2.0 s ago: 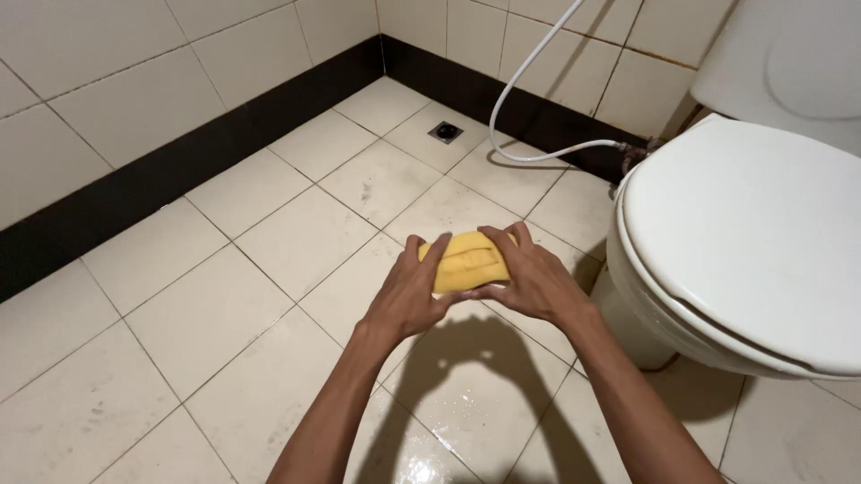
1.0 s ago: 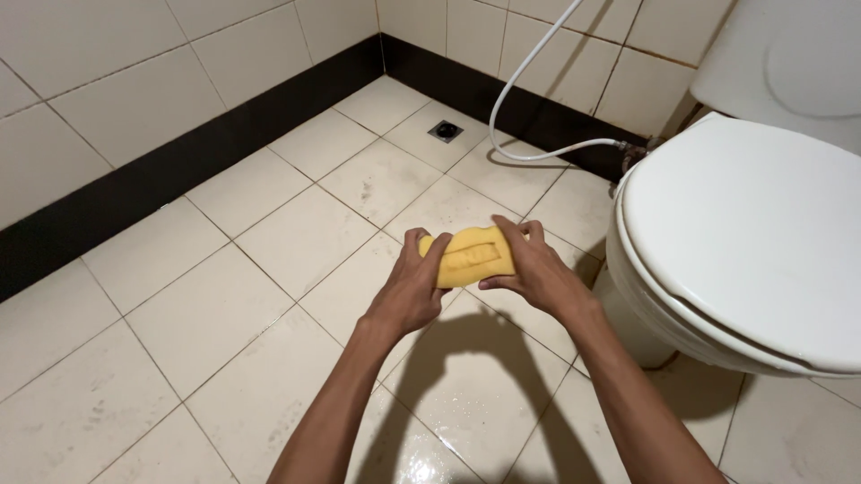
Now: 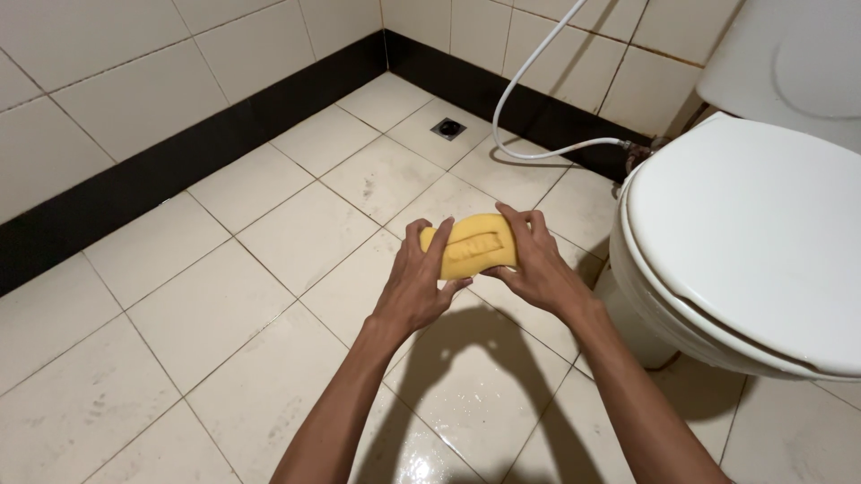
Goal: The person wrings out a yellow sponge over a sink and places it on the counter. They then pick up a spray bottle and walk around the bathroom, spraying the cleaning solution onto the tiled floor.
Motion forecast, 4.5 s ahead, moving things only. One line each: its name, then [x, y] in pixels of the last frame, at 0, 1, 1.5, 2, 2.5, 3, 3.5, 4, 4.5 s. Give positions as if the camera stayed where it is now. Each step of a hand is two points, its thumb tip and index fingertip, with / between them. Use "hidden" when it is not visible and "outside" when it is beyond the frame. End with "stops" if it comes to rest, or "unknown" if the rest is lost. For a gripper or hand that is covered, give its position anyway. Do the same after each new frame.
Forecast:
yellow sponge: [472, 245] [481, 243] [481, 239] [479, 241] [477, 240] [452, 183] outside hidden hidden
left hand: [466, 282]/[447, 219] [448, 261]/[457, 230] [456, 265]/[459, 223] [464, 272]/[456, 220] [464, 270]/[454, 219] [426, 214]/[431, 159] outside unknown
right hand: [486, 272]/[499, 206] [488, 267]/[500, 222] [492, 260]/[504, 221] [484, 269]/[506, 213] [484, 268]/[504, 214] [465, 208]/[482, 158] outside unknown

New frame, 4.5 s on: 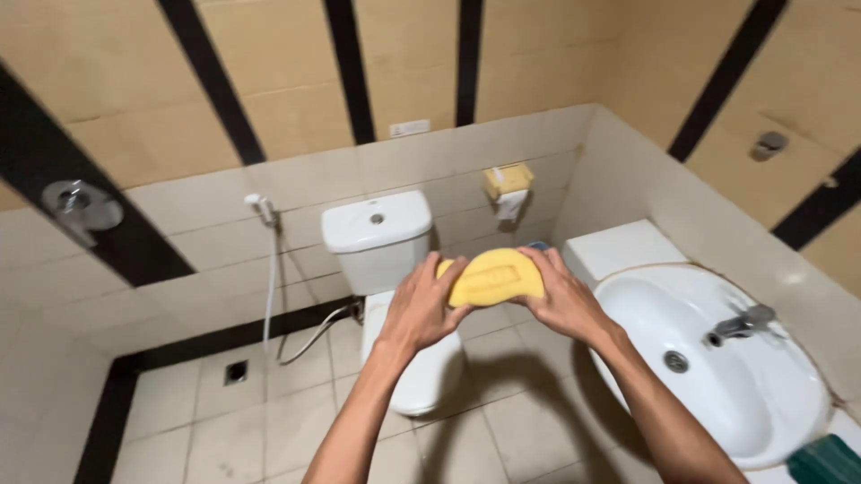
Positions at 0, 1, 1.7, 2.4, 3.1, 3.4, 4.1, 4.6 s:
yellow sponge: [492, 277] [714, 304] [674, 332] [690, 385] [694, 362] [675, 346] [673, 340] [706, 352]
left hand: [469, 309]/[462, 258] [701, 326]/[716, 273] [681, 321]/[671, 316] [682, 358]/[688, 371] [671, 347]/[668, 351] [659, 348]/[635, 337] [674, 340]/[636, 325] [695, 353]/[678, 331]
right hand: [514, 296]/[520, 249] [713, 323]/[734, 286] [735, 338]/[751, 313] [746, 332]/[751, 319] [718, 382]/[728, 379] [707, 369]/[720, 362] [713, 359]/[712, 348] [719, 372]/[740, 359]

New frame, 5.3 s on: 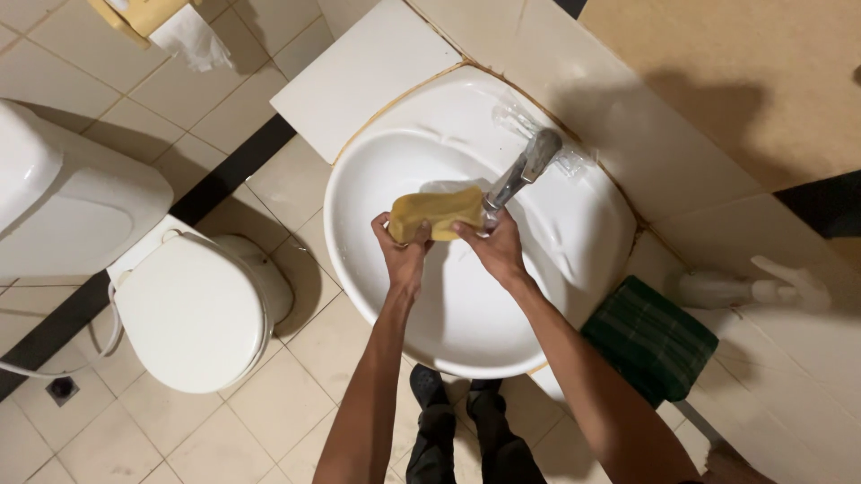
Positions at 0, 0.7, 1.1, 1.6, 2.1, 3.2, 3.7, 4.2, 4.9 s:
yellow sponge: [437, 215] [501, 232] [504, 228] [462, 233] [458, 230] [469, 229] [453, 229] [444, 242] [434, 256]
left hand: [427, 223]/[397, 214] [485, 239]/[474, 206] [493, 237]/[477, 213] [467, 238]/[452, 224] [470, 230]/[458, 226] [469, 228]/[450, 213] [451, 232]/[430, 210] [451, 267]/[437, 241] [439, 260]/[434, 249]
right hand: [455, 226]/[472, 202] [511, 249]/[539, 216] [512, 246]/[549, 208] [471, 234]/[488, 202] [472, 234]/[468, 234] [511, 221]/[526, 175] [480, 254]/[487, 225] [442, 255]/[451, 237] [439, 264]/[438, 271]

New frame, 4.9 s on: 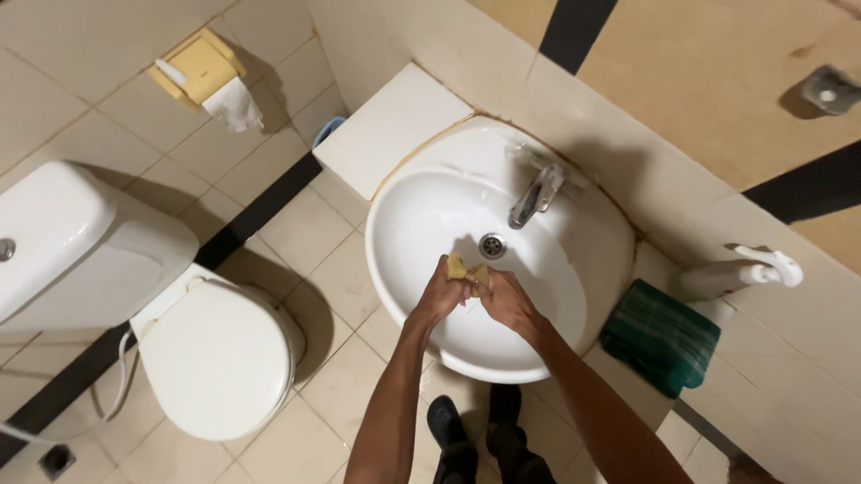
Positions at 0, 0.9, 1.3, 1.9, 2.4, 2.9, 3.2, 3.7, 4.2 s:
yellow sponge: [467, 273] [554, 300] [608, 350] [627, 380] stops
left hand: [470, 278]/[463, 269] [544, 285]/[512, 287] [597, 345]/[575, 324] [599, 385]/[585, 340] [607, 399]/[609, 353] [634, 431]/[616, 386] [623, 438]/[609, 389] [630, 430]/[621, 377] [719, 436]/[715, 368]
right hand: [474, 278]/[472, 286] [578, 318]/[589, 287] [641, 367]/[648, 348] [656, 406]/[666, 384] [634, 429]/[668, 380] [654, 448]/[667, 388] [646, 451]/[654, 391] [683, 430]/[728, 365] [774, 424]/[860, 353]

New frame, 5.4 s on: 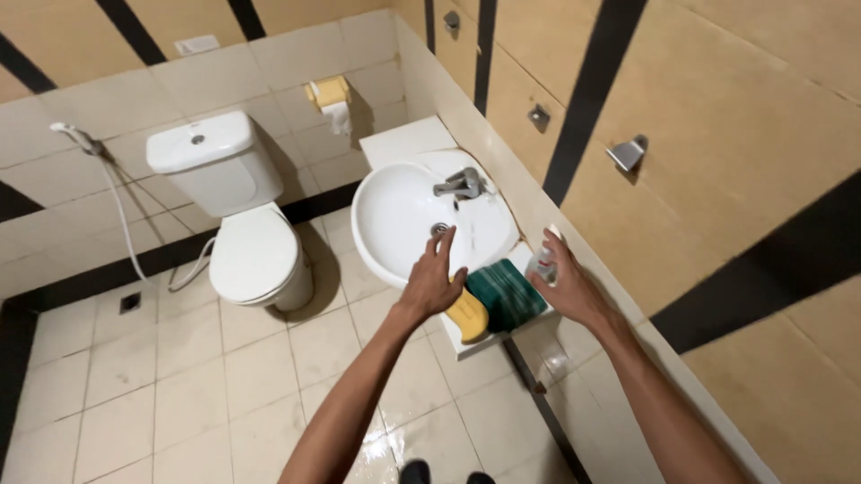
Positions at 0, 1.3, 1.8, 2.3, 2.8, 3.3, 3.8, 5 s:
clear spray bottle with white trigger: [548, 258] [548, 258] [548, 258] [548, 258] [543, 253] [464, 234] [298, 287] outside
left hand: [463, 272]/[450, 226] [414, 309]/[411, 266] [471, 297]/[472, 259] [538, 276]/[535, 244] [541, 267]/[542, 241] [477, 255]/[465, 215] [313, 302]/[299, 280] [64, 316]/outside
right hand: [532, 276]/[548, 230] [505, 322]/[529, 284] [544, 309]/[570, 281] [547, 266]/[565, 239] [553, 254]/[550, 243] [462, 225]/[464, 221] [281, 294]/[288, 249] outside

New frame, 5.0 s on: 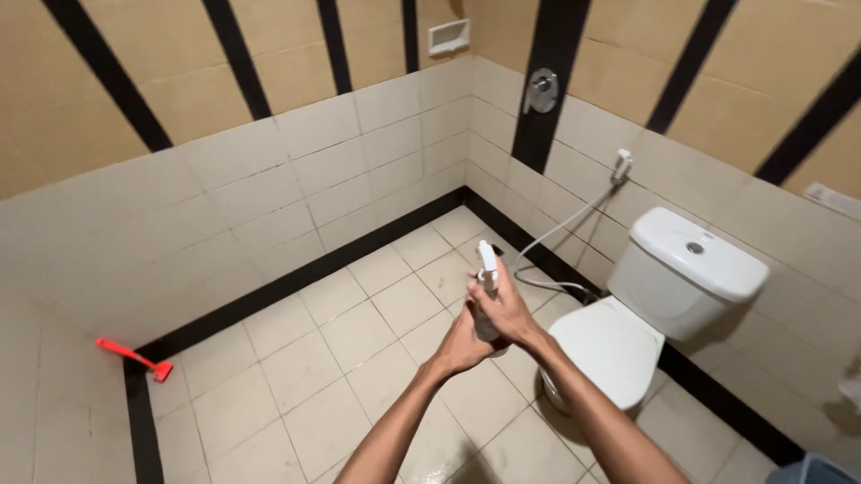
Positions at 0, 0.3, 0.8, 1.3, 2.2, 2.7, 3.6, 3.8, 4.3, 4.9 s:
clear spray bottle with white trigger: [487, 296] [417, 294] [289, 306] [249, 341] [287, 314] [287, 331] [252, 334] [254, 334] [270, 389] [270, 398]
left hand: [509, 341]/[488, 289] [443, 325]/[420, 284] [320, 330]/[286, 298] [278, 344]/[242, 334] [309, 316]/[282, 325] [310, 333]/[297, 327] [276, 336]/[252, 339] [276, 333]/[252, 337] [291, 386]/[265, 387] [285, 394]/[268, 399]
right hand: [470, 286]/[481, 248] [402, 282]/[397, 247] [253, 293]/[257, 264] [205, 331]/[212, 317] [249, 303]/[253, 299] [250, 317]/[258, 314] [211, 320]/[218, 316] [215, 326]/[222, 322] [243, 386]/[247, 378] [245, 402]/[244, 396]

